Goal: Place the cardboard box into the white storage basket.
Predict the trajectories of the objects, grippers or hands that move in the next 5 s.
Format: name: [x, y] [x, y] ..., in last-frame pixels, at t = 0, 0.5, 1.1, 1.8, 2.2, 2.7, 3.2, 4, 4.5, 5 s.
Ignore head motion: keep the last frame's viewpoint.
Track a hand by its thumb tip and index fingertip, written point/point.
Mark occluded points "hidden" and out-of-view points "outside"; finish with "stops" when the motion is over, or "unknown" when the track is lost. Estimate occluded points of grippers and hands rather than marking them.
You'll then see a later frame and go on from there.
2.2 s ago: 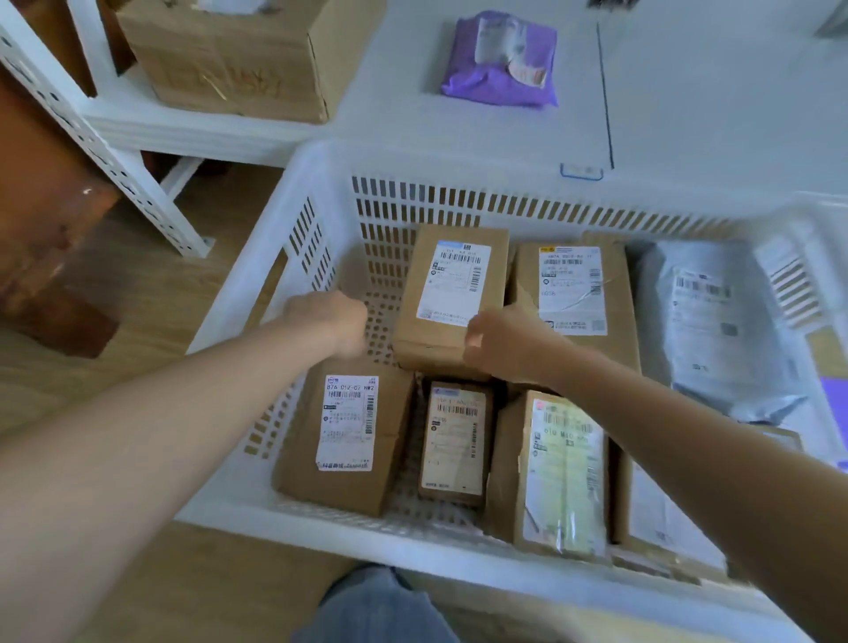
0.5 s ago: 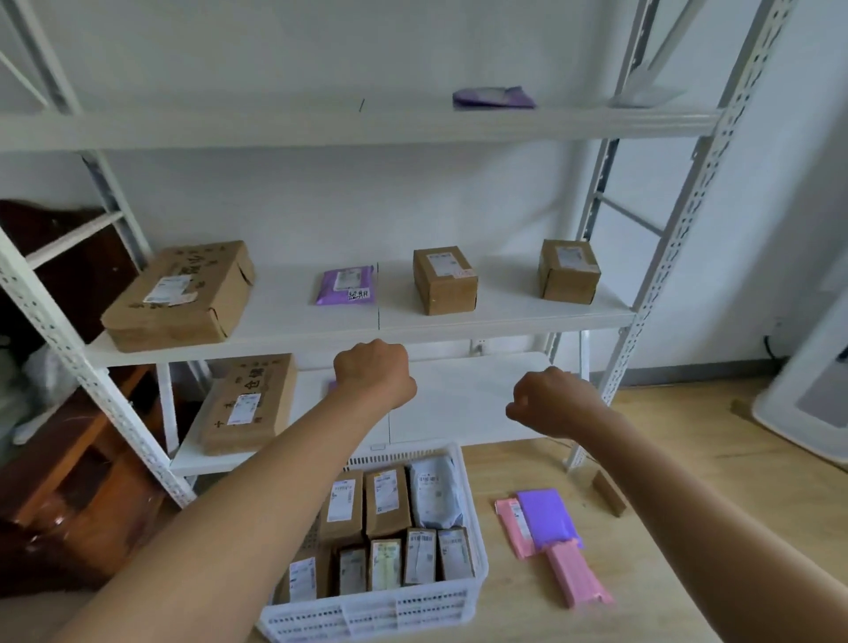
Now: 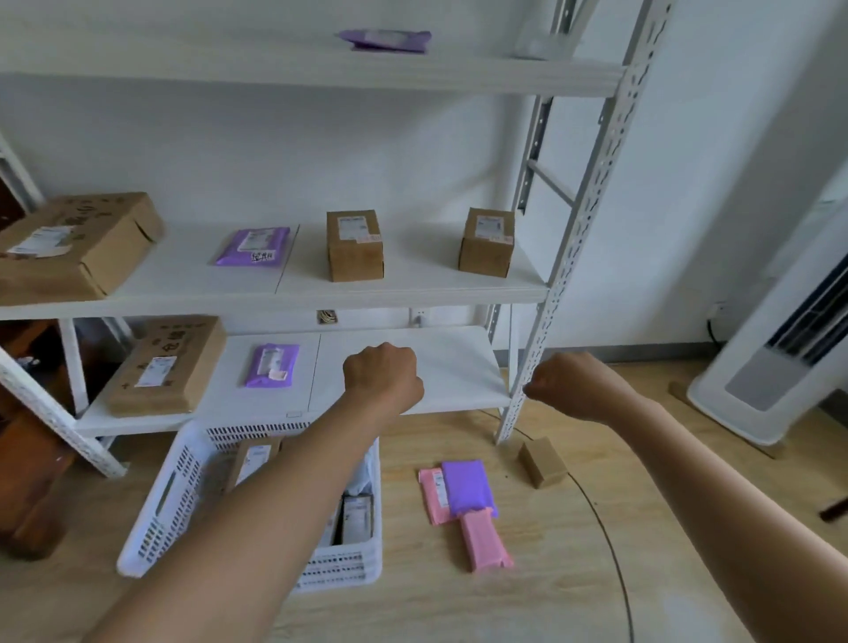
small brown cardboard box: [542, 461] [542, 461] [542, 461] [542, 461] [542, 461] [542, 461] [581, 419] [575, 341] [585, 339] [439, 387]
left hand: [399, 373]/[398, 376] [500, 357]/[494, 357] [540, 355]/[533, 356] [528, 429]/[524, 425] [525, 457]/[521, 449] [540, 452]/[530, 440] [585, 399]/[572, 388] [577, 303]/[561, 288] [586, 291]/[554, 277] [399, 336]/[380, 319]
right hand: [528, 388]/[536, 397] [613, 376]/[597, 362] [625, 355]/[604, 353] [573, 429]/[559, 424] [554, 464]/[546, 450] [552, 451]/[553, 438] [592, 398]/[589, 388] [607, 309]/[594, 298] [623, 305]/[613, 286] [454, 360]/[463, 342]

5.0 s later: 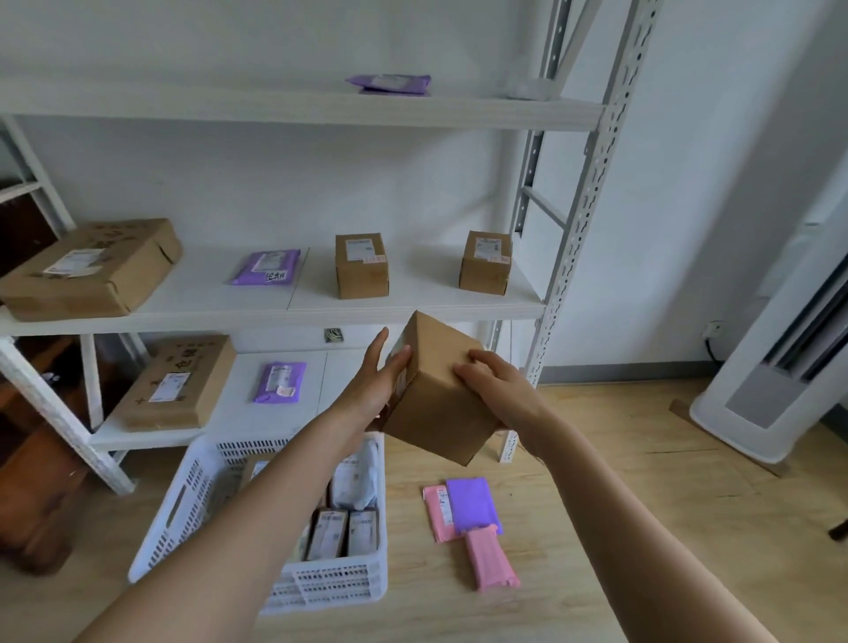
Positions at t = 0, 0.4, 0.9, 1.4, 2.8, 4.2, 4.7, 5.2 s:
small brown cardboard box: [441, 387] [325, 396] [262, 350] [200, 381] [255, 540] stops
left hand: [406, 336]/[388, 324] [307, 368]/[292, 339] [235, 320]/[247, 343] [194, 372]/[191, 349] [244, 546]/[250, 526] [111, 297]/[107, 304] [144, 307]/[141, 313] [276, 371]/[276, 373]
right hand: [454, 358]/[462, 344] [313, 375]/[342, 335] [278, 332]/[271, 308] [202, 375]/[218, 362] [267, 541]/[269, 534] [157, 289]/[165, 300] [211, 311]/[207, 323] [378, 377]/[380, 387]

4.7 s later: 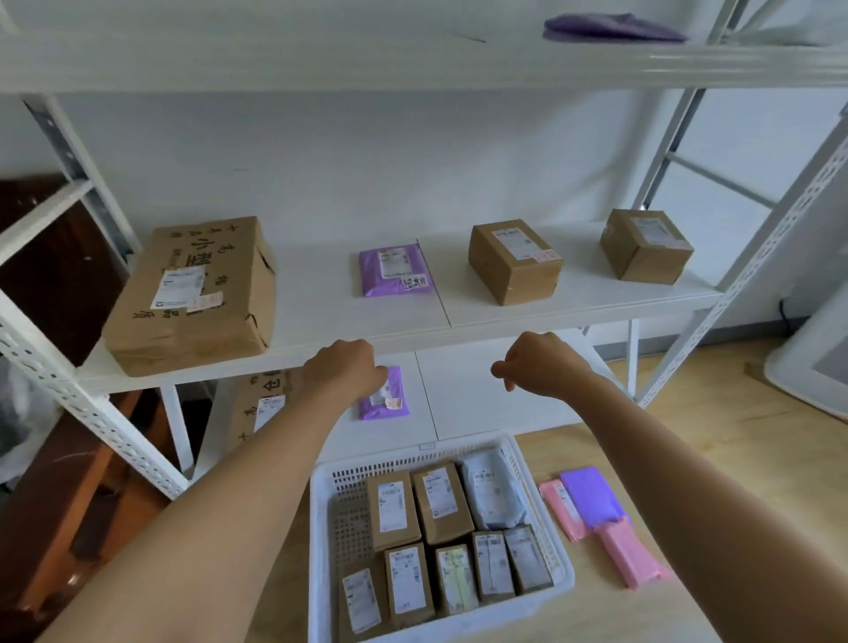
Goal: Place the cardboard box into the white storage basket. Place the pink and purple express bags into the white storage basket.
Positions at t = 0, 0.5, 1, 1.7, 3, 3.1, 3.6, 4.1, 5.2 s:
thick pink express bag: [631, 553] [631, 553] [631, 553] [631, 553] [616, 499] [610, 486] [552, 479] [491, 508] [418, 583]
left hand: [378, 365]/[365, 370] [576, 434]/[562, 433] [651, 420]/[635, 412] [641, 467]/[629, 461] [613, 499]/[605, 481] [611, 487]/[600, 470] [544, 473]/[536, 455] [496, 505]/[470, 476] [415, 601]/[421, 552]
right hand: [497, 368]/[509, 389] [742, 439]/[745, 450] [766, 419]/[747, 410] [712, 440]/[690, 433] [627, 499]/[623, 487] [621, 486]/[617, 476] [564, 478]/[566, 462] [503, 509]/[516, 472] [441, 582]/[421, 561]

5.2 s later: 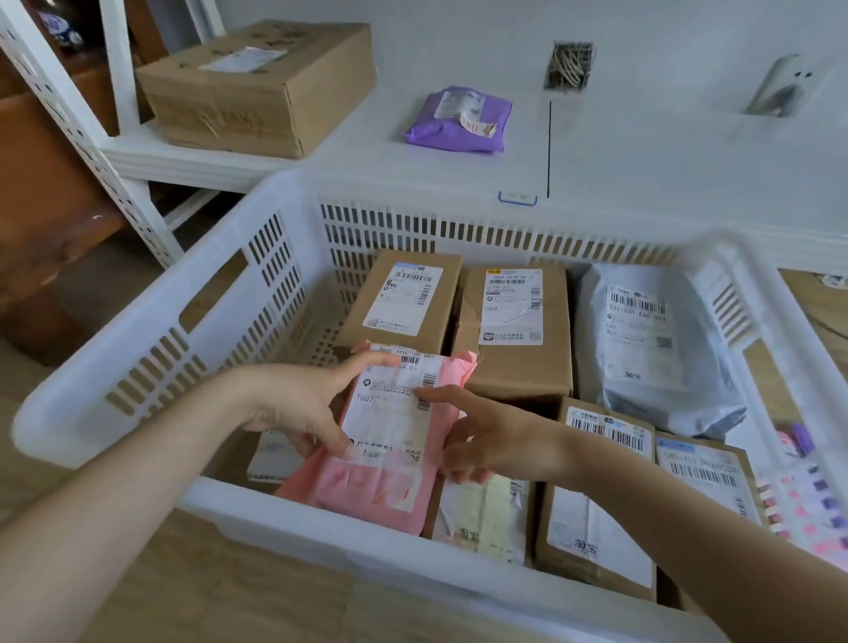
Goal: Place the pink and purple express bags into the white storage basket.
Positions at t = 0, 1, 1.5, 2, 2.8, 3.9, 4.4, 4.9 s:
flat purple express bag: [804, 444] [804, 444] [804, 444] [824, 510] outside hidden hidden hidden
flat salmon-pink express bag: [788, 491] [788, 491] [788, 491] [798, 501] outside hidden hidden hidden
left hand: [353, 464]/[412, 359] outside outside [806, 496]/[752, 443] outside unknown
right hand: [437, 454]/[408, 388] outside outside outside outside unknown

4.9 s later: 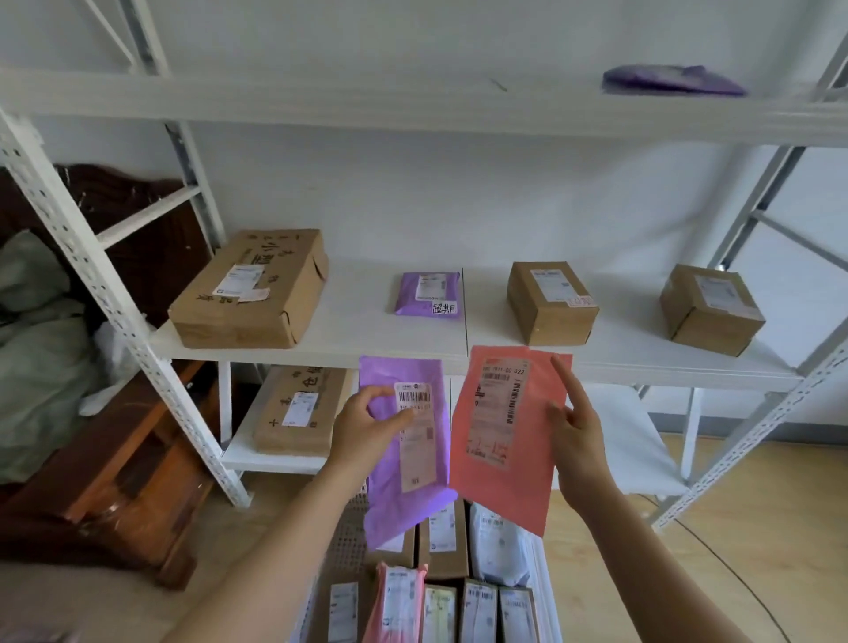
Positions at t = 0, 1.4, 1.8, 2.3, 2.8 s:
flat purple express bag: [407, 444] [406, 488] [396, 523] stops
flat salmon-pink express bag: [509, 431] [445, 486] [475, 470] [446, 503] [444, 512]
left hand: [413, 408]/[401, 393] [382, 485]/[385, 466] [373, 520]/[383, 505] [375, 520]/[386, 507] [408, 502]/[398, 486]
right hand: [552, 396]/[542, 355] [449, 486]/[448, 470] [488, 484]/[487, 464] [466, 506]/[465, 482] [464, 511]/[461, 490]

